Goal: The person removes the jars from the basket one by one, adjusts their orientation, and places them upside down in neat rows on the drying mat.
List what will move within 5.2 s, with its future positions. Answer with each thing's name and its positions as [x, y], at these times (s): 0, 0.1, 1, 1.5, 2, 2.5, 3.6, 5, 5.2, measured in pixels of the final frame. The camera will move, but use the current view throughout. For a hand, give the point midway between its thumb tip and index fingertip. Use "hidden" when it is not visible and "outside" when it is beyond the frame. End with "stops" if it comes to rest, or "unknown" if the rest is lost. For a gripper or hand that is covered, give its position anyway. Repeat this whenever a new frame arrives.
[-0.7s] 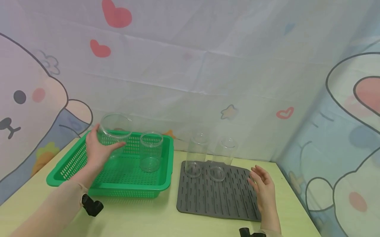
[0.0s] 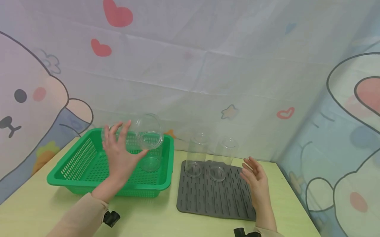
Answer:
wide clear plastic jar: [133, 134] [138, 136] [167, 152] [180, 159] [185, 162] [188, 163] [203, 157] [191, 159] [192, 159]
left hand: [142, 135] [146, 138] [178, 155] [188, 164] [192, 166] [196, 172] [160, 147] [184, 156] [184, 156]
right hand: [241, 159] [239, 159] [210, 160] [205, 161] [203, 163] [205, 162] [220, 158] [212, 160] [212, 160]

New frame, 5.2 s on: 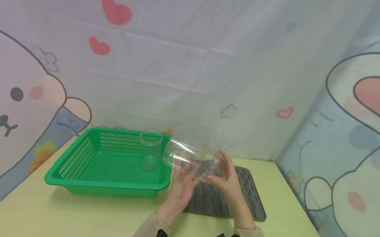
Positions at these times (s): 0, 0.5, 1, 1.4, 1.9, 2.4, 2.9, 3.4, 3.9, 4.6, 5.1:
wide clear plastic jar: [191, 159] [193, 159] [208, 154] [224, 155] [244, 158] [252, 166] [251, 167] stops
left hand: [183, 156] [184, 156] [197, 152] [216, 151] [237, 156] [244, 161] [244, 161] [243, 162] [243, 162] [238, 170] [240, 184]
right hand: [211, 160] [213, 159] [234, 157] [252, 162] [258, 170] [259, 181] [255, 185] stops

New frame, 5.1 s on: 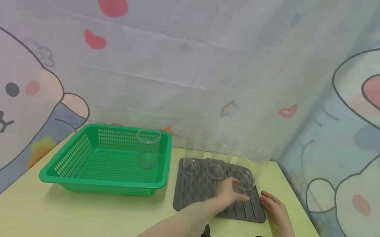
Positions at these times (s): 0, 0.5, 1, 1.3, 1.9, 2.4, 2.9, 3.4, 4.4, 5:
narrower clear plastic jar: [148, 148] [148, 148] [148, 148] [148, 148] [148, 148] [148, 149] [148, 148] [146, 148] [143, 134] [147, 147]
left hand: [239, 185] [231, 180] [180, 147] [155, 137] [142, 136] [146, 139] [149, 139] [147, 137] [145, 132] [161, 146]
right hand: [255, 188] [254, 187] [253, 187] [253, 188] [254, 188] [252, 187] [253, 187] [253, 188] [269, 168] [233, 160]

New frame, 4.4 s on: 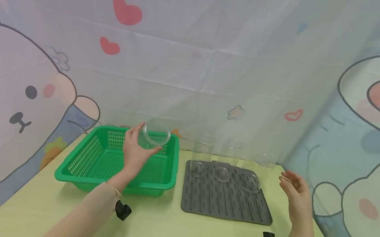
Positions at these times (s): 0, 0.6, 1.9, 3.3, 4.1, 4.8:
narrower clear plastic jar: [154, 136] [158, 148] [179, 165] [197, 157] [189, 159] [188, 159]
left hand: [154, 134] [170, 147] [191, 166] [169, 152] [179, 153] [177, 153]
right hand: [276, 170] [240, 162] [200, 165] [216, 160] [209, 162] [207, 162]

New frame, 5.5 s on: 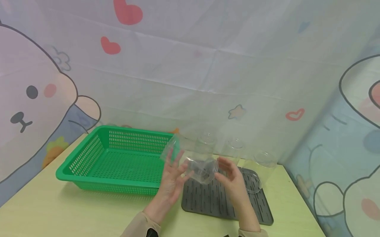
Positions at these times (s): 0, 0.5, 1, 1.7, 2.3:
narrower clear plastic jar: [189, 159] [198, 165] [203, 173] [205, 179] [207, 181]
left hand: [180, 153] [192, 157] [199, 162] [202, 168] [203, 171]
right hand: [214, 162] [222, 163] [233, 168] [251, 172] [254, 174]

